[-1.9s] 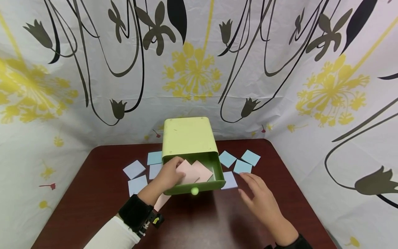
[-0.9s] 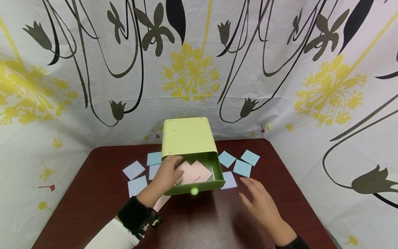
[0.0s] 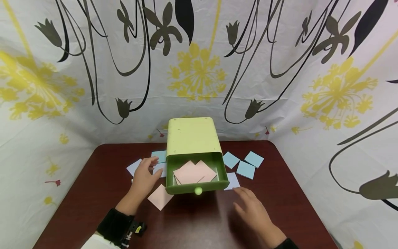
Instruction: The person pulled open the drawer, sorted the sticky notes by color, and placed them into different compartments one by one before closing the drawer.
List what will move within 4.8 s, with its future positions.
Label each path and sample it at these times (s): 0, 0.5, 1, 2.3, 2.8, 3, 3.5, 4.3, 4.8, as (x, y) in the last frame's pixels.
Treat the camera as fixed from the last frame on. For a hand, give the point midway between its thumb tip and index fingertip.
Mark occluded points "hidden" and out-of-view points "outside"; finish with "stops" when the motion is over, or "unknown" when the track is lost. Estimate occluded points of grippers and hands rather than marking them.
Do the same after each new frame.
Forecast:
left hand: (162, 164) (158, 175) (156, 183) (160, 192) (162, 194) stops
right hand: (237, 197) (226, 202) (215, 204) (200, 208) (201, 207) (202, 207) (204, 206) (206, 206) (209, 205)

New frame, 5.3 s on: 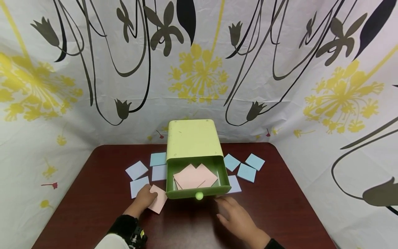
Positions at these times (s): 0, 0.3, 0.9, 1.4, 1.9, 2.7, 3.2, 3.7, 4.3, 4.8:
pink sticky note pad: (157, 199) (148, 192) (146, 172) (167, 160) (194, 166) (208, 172) (206, 173) stops
left hand: (155, 194) (144, 185) (140, 169) (162, 156) (190, 162) (206, 171) stops
right hand: (219, 209) (224, 208) (233, 206) (241, 206) (248, 207) (252, 209) stops

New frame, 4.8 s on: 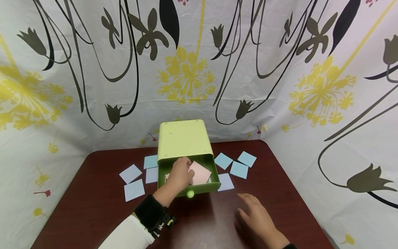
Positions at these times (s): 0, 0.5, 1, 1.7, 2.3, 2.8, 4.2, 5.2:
left hand: (193, 168) (190, 168) (175, 162) (147, 149) (145, 143) (149, 134) (162, 124) (163, 126)
right hand: (241, 204) (239, 203) (236, 201) (231, 201) (223, 206) (210, 207) (190, 198) (190, 192)

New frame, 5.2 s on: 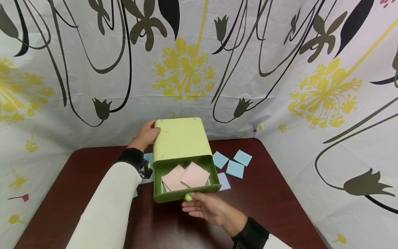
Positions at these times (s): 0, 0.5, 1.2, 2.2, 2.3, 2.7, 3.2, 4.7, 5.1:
green drawer with round knob: (188, 193) (187, 185) (184, 171) (183, 163) stops
green drawer with round knob: hidden hidden hidden (169, 171) (169, 171) (169, 171) (169, 171) (178, 171) (178, 170)
right hand: (189, 197) (188, 189) (184, 175) (184, 166) (184, 167) (183, 168) (183, 182) stops

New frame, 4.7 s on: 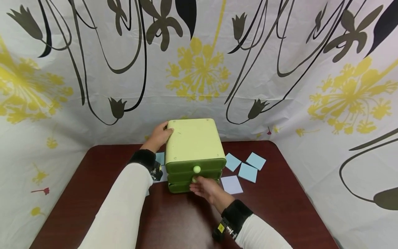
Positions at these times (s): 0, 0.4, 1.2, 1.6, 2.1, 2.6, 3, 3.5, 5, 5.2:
green drawer with round knob: (193, 177) (194, 177) (193, 178) (193, 178) (194, 181) (196, 187) (197, 192) (197, 197) (197, 206) (197, 208)
right hand: (195, 182) (195, 181) (194, 183) (195, 183) (195, 185) (196, 191) (197, 196) (198, 202) (197, 213) (197, 214)

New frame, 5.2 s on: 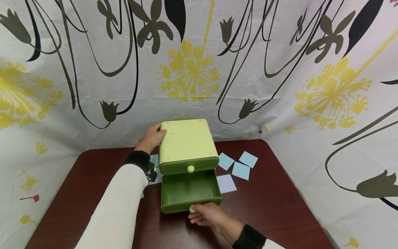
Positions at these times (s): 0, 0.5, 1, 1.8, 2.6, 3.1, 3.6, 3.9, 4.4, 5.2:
right hand: (192, 212) (192, 214) (200, 222) (228, 209) (240, 190) (234, 185) (231, 187) (230, 187) (228, 187) (234, 186)

